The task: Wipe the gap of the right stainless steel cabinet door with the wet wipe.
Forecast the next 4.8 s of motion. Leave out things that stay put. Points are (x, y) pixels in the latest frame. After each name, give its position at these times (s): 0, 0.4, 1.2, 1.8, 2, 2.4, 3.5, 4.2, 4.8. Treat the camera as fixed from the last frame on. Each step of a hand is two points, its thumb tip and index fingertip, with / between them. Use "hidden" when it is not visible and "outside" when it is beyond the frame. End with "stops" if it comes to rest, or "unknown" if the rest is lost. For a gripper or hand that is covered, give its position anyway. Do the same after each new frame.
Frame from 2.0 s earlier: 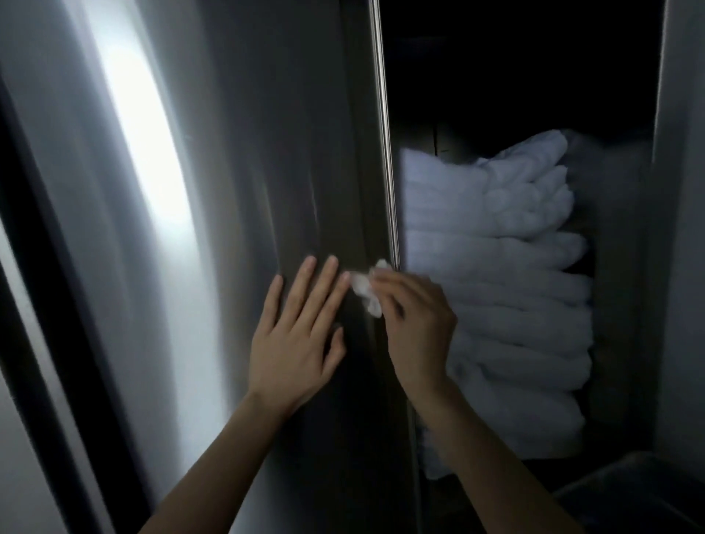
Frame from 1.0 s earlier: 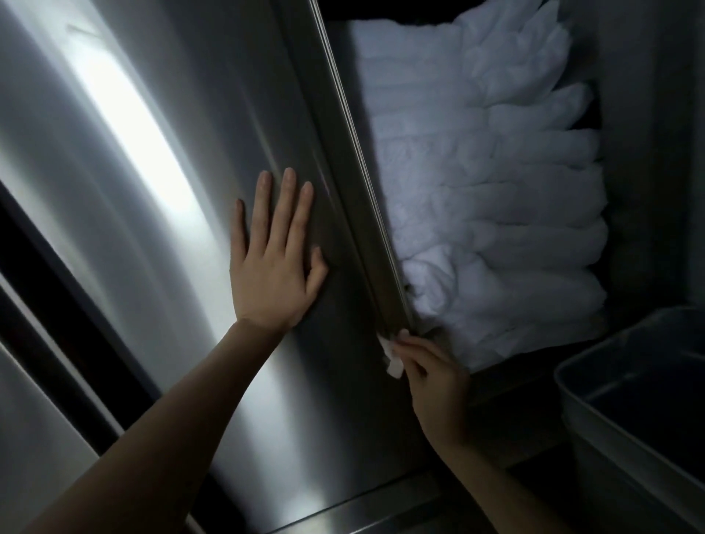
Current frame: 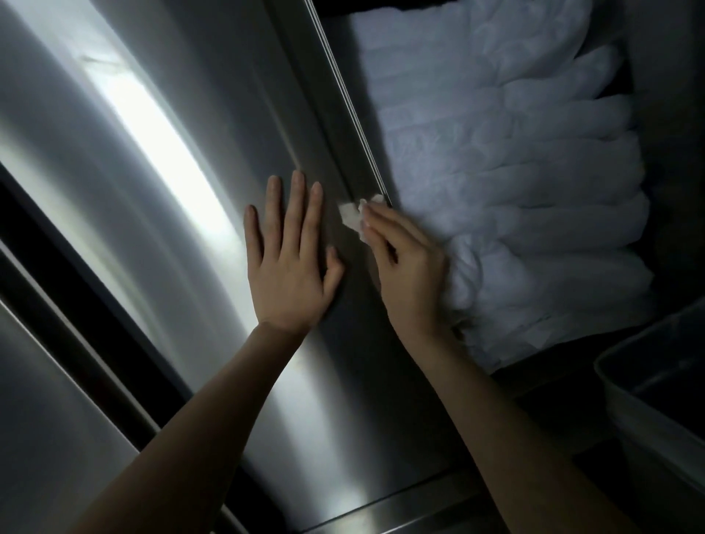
white wet wipe: (360, 216) (433, 373) (387, 282) (343, 227) (343, 230) (315, 155) (387, 320) (420, 390) (447, 461)
left hand: (331, 239)/(311, 183) (329, 239)/(309, 183) (330, 287)/(319, 241) (322, 296)/(299, 252) (320, 298)/(298, 255) (321, 297)/(297, 254) (318, 299)/(296, 256) (343, 363)/(334, 323) (343, 363)/(332, 322)
right hand: (371, 225)/(370, 208) (440, 388)/(433, 373) (389, 290)/(387, 281) (348, 230)/(346, 230) (347, 230)/(353, 228) (326, 165)/(324, 156) (390, 328)/(389, 321) (424, 399)/(421, 397) (452, 481)/(446, 475)

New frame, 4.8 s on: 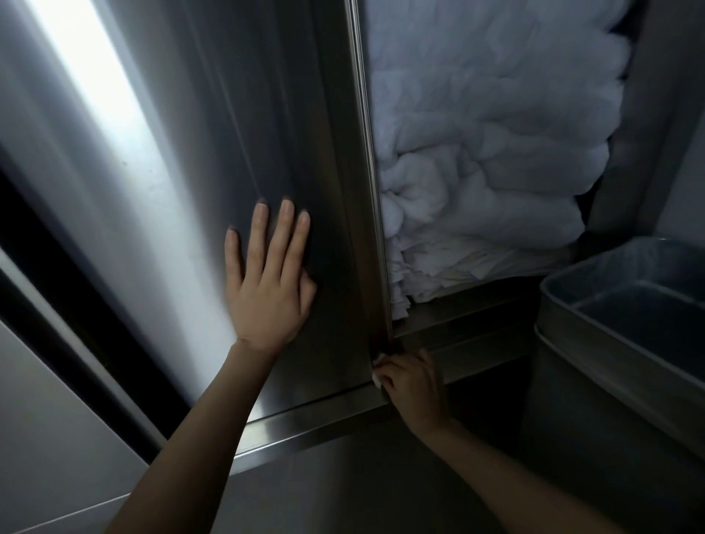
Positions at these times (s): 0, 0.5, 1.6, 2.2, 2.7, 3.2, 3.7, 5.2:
white wet wipe: (378, 371) (349, 248) (349, 187) (370, 288) (378, 299) (387, 177) (468, 121) outside
stainless steel sliding cabinet door: (193, 99) (193, 99) (193, 99) (193, 99) (193, 99) (195, 105) (228, 101) outside
left hand: (297, 259)/(295, 209) (299, 260)/(298, 209) (298, 261)/(297, 210) (304, 263)/(299, 209) (314, 262)/(309, 209) (333, 259)/(328, 203) (388, 253)/(386, 193) (548, 78)/(525, 84)
right hand: (378, 389)/(376, 382) (355, 258)/(355, 247) (353, 202)/(352, 190) (373, 286)/(375, 294) (380, 288)/(385, 303) (393, 188)/(399, 177) (479, 125)/(478, 118) outside

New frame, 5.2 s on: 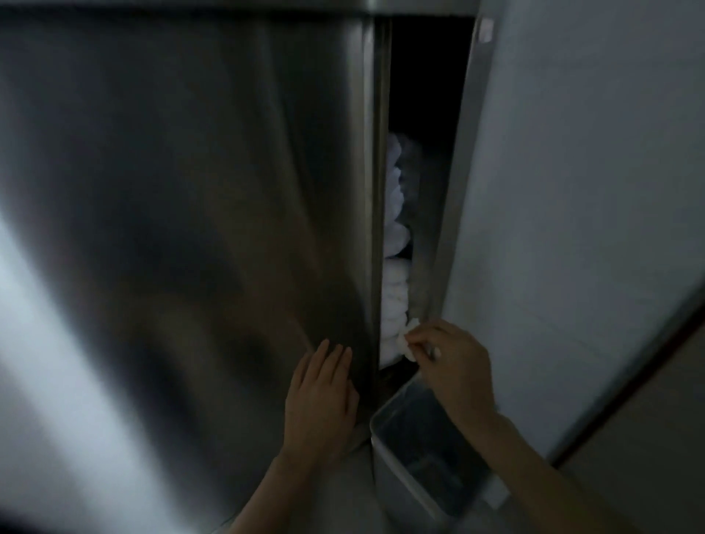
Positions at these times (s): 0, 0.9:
white wet wipe: (410, 339) (558, 238)
left hand: (347, 388)/(342, 362) (453, 259)/(421, 203)
right hand: (415, 353)/(411, 345) (565, 218)/(559, 232)

